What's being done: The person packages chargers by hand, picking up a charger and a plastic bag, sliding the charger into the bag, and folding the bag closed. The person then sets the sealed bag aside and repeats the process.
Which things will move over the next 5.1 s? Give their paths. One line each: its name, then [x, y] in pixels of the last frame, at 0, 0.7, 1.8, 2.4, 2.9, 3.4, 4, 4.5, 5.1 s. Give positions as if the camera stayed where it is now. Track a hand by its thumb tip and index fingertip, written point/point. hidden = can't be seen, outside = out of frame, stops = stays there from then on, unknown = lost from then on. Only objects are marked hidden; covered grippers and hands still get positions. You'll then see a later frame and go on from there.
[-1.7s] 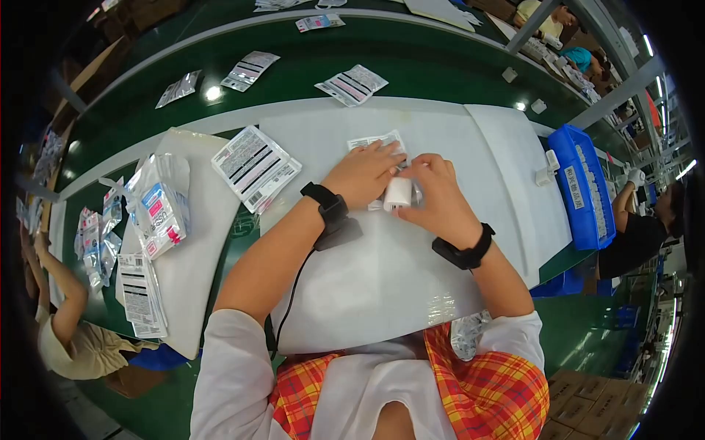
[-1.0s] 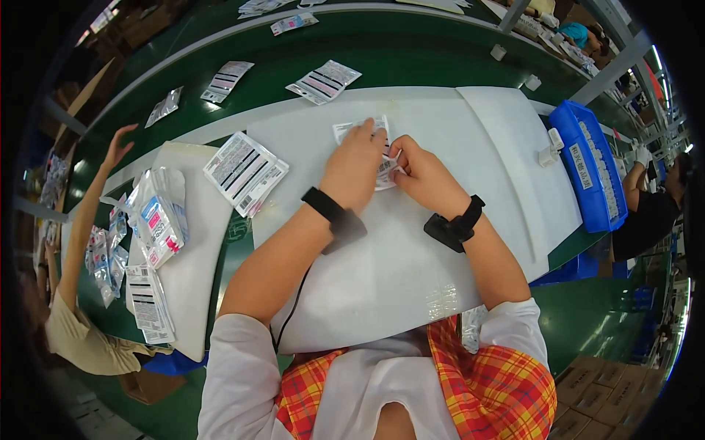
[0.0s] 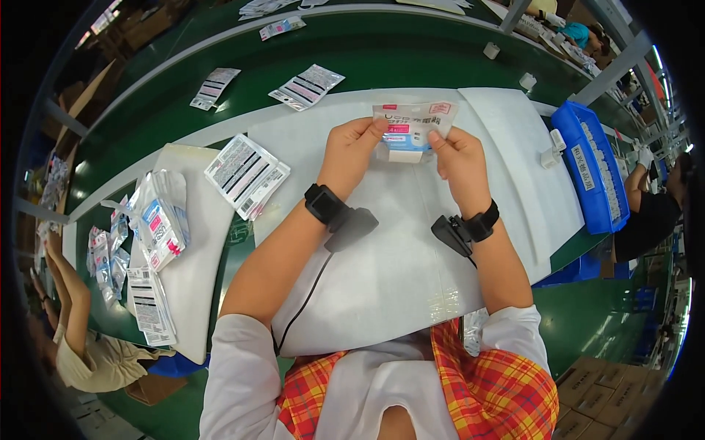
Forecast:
printed plastic charger bag: [411, 130] [403, 149] [403, 157] [398, 145] [414, 28] stops
printed plastic charger bag: [245, 174] [245, 174] [245, 174] [248, 175] [346, 165] [374, 156] [380, 167] [382, 167] [370, 151]
white USB charger: [491, 51] [491, 51] [491, 51] [491, 51] [491, 51] [491, 51] [455, 44] [437, 23] [392, 188]
left hand: [385, 120]/[389, 126] [377, 173]/[391, 165] [384, 179]/[389, 164] [241, 179]/[237, 151] [330, 161]/[336, 143] [361, 170]/[361, 146] [372, 188]/[381, 157] [378, 184]/[381, 160] [381, 160]/[386, 141]
right hand: [430, 134]/[421, 141] [397, 183]/[392, 178] [546, 300]/[555, 294] [405, 137]/[398, 102] [369, 146]/[359, 131] [397, 217]/[375, 198] [452, 52]/[464, 50] [429, 42]/[436, 27] [404, 197]/[404, 163]

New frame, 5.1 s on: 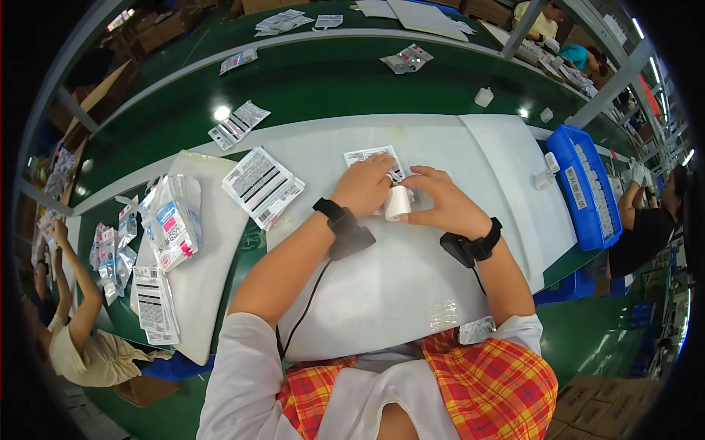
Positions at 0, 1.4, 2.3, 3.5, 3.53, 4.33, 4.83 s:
printed plastic charger bag: [376, 172] [395, 176] [424, 165] [429, 158] [427, 157] [413, 185] [419, 188]
white USB charger: [398, 202] [398, 186] [415, 194] [416, 180] [415, 177] hidden hidden
left hand: [385, 180]/[390, 163] [377, 173]/[375, 145] [407, 158]/[404, 159] [404, 157]/[406, 158] [403, 157]/[405, 157] [398, 210]/[413, 200] [398, 212]/[414, 197]
right hand: [406, 214]/[407, 183] [411, 191]/[420, 176] [417, 170]/[410, 167] [434, 160]/[426, 159] [434, 160]/[426, 158] [421, 226]/[411, 218] [423, 233]/[423, 231]

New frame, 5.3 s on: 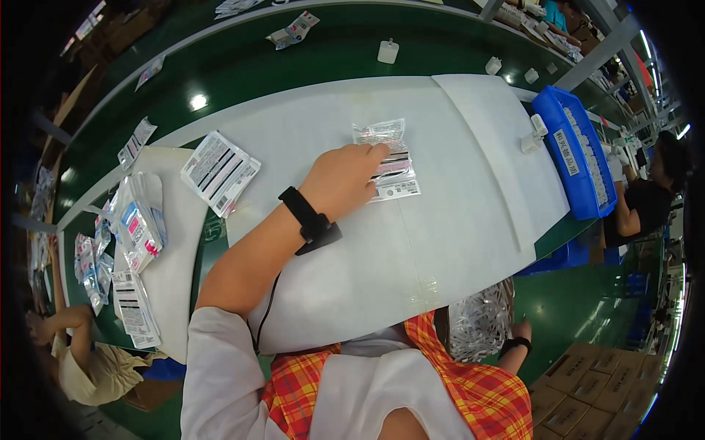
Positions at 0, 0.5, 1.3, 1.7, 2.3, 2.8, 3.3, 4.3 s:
printed plastic charger bag: [387, 161] [384, 154] [279, 64] stops
printed plastic charger bag: [220, 173] [220, 173] [338, 165] [342, 163] [339, 161] [333, 152] [335, 153] [372, 126]
white USB charger: [388, 52] [388, 52] [388, 52] [388, 52] [333, 42] [333, 160] hidden hidden
left hand: [375, 186]/[378, 164] [314, 184]/[308, 164] [324, 155]/[329, 139] [329, 184]/[329, 140] [343, 184]/[343, 161] [349, 168]/[353, 145] [347, 172]/[348, 133] [343, 142]/[347, 134]
right hand: [521, 313]/[528, 309] [406, 153]/[406, 122] [348, 167]/[335, 151] [387, 242]/[351, 221] [348, 44]/[352, 37] [381, 195]/[380, 153] [367, 174]/[369, 156] [399, 133]/[388, 132]

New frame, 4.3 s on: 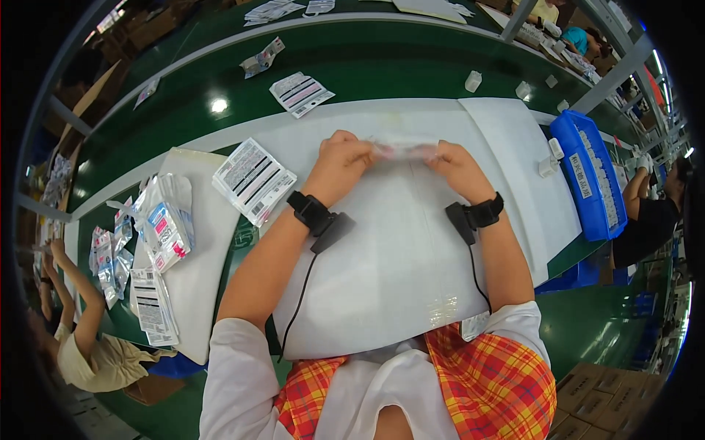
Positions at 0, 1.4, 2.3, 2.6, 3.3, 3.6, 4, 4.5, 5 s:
printed plastic charger bag: [403, 148] [406, 188] [291, 63] stops
printed plastic charger bag: [254, 180] [254, 180] [353, 171] [349, 168] [369, 161] [362, 164] [349, 158] [350, 154] [373, 139]
white USB charger: [473, 81] [473, 81] [473, 81] [473, 81] [430, 75] [379, 87] [358, 171] hidden hidden
left hand: [374, 161]/[378, 153] [381, 205]/[389, 190] [328, 167]/[331, 145] [347, 172]/[348, 150] [360, 178]/[365, 157] [350, 175]/[362, 150] [371, 172]/[365, 150] [376, 170]/[367, 135] [376, 151]/[369, 124]
right hand: [426, 156]/[416, 154] [565, 300]/[579, 298] [360, 149]/[349, 139] [369, 189]/[359, 174] [420, 78]/[425, 61] [376, 110]/[374, 84] [377, 192]/[381, 154] [389, 160]/[378, 152] [411, 116]/[403, 112]

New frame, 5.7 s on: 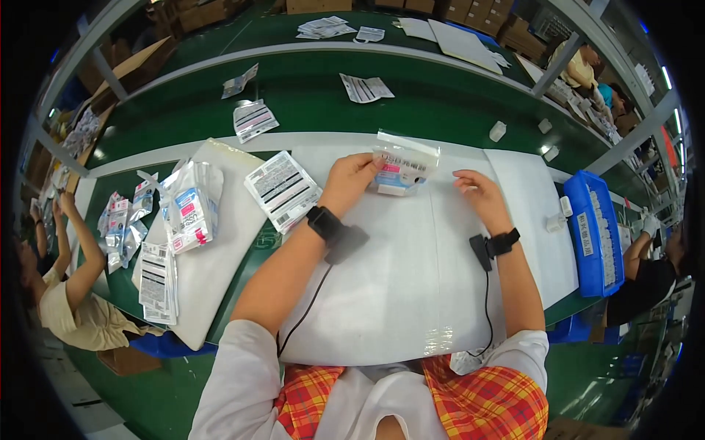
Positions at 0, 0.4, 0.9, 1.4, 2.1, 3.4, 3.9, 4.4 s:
printed plastic charger bag: [403, 165] [431, 166] [416, 196] [417, 199] [425, 204] [424, 180] [314, 69] [314, 69]
printed plastic charger bag: [284, 190] [284, 190] [284, 190] [284, 190] [284, 190] [272, 176] [357, 175] [412, 200]
left hand: [384, 161]/[386, 160] [400, 175]/[405, 170] [401, 212]/[414, 206] [394, 214]/[412, 205] [393, 219]/[404, 205] [329, 187]/[318, 164] [343, 174]/[346, 155] [394, 195]/[396, 182]
right hand: [460, 182]/[452, 177] [445, 187]/[434, 175] [416, 229]/[410, 220] [410, 228]/[409, 224] [565, 285]/[568, 279] [426, 167]/[431, 149] [419, 168]/[422, 144] [412, 222]/[400, 207]

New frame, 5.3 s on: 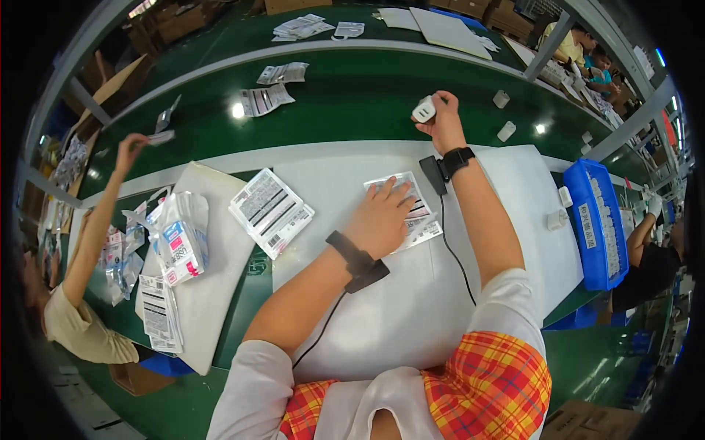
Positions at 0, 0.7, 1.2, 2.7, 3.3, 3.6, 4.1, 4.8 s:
printed plastic charger bag: [405, 210] [400, 200] [411, 207] [431, 216] [431, 216] [435, 218] [437, 216] [386, 120]
white USB charger: [424, 110] [417, 242] hidden hidden hidden hidden hidden hidden
left hand: [398, 222]/[411, 196] [418, 216]/[419, 193] [396, 204]/[409, 177] [405, 224]/[420, 218] [410, 228]/[421, 220] [413, 234]/[420, 222] [414, 227]/[420, 217] [267, 206]/[262, 191]
right hand: [422, 99]/[429, 94] [416, 246]/[423, 214] [424, 211]/[425, 201] [452, 231]/[441, 227] [485, 260]/[485, 260] [567, 341]/[571, 336] [569, 275]/[586, 254] [408, 119]/[400, 110]

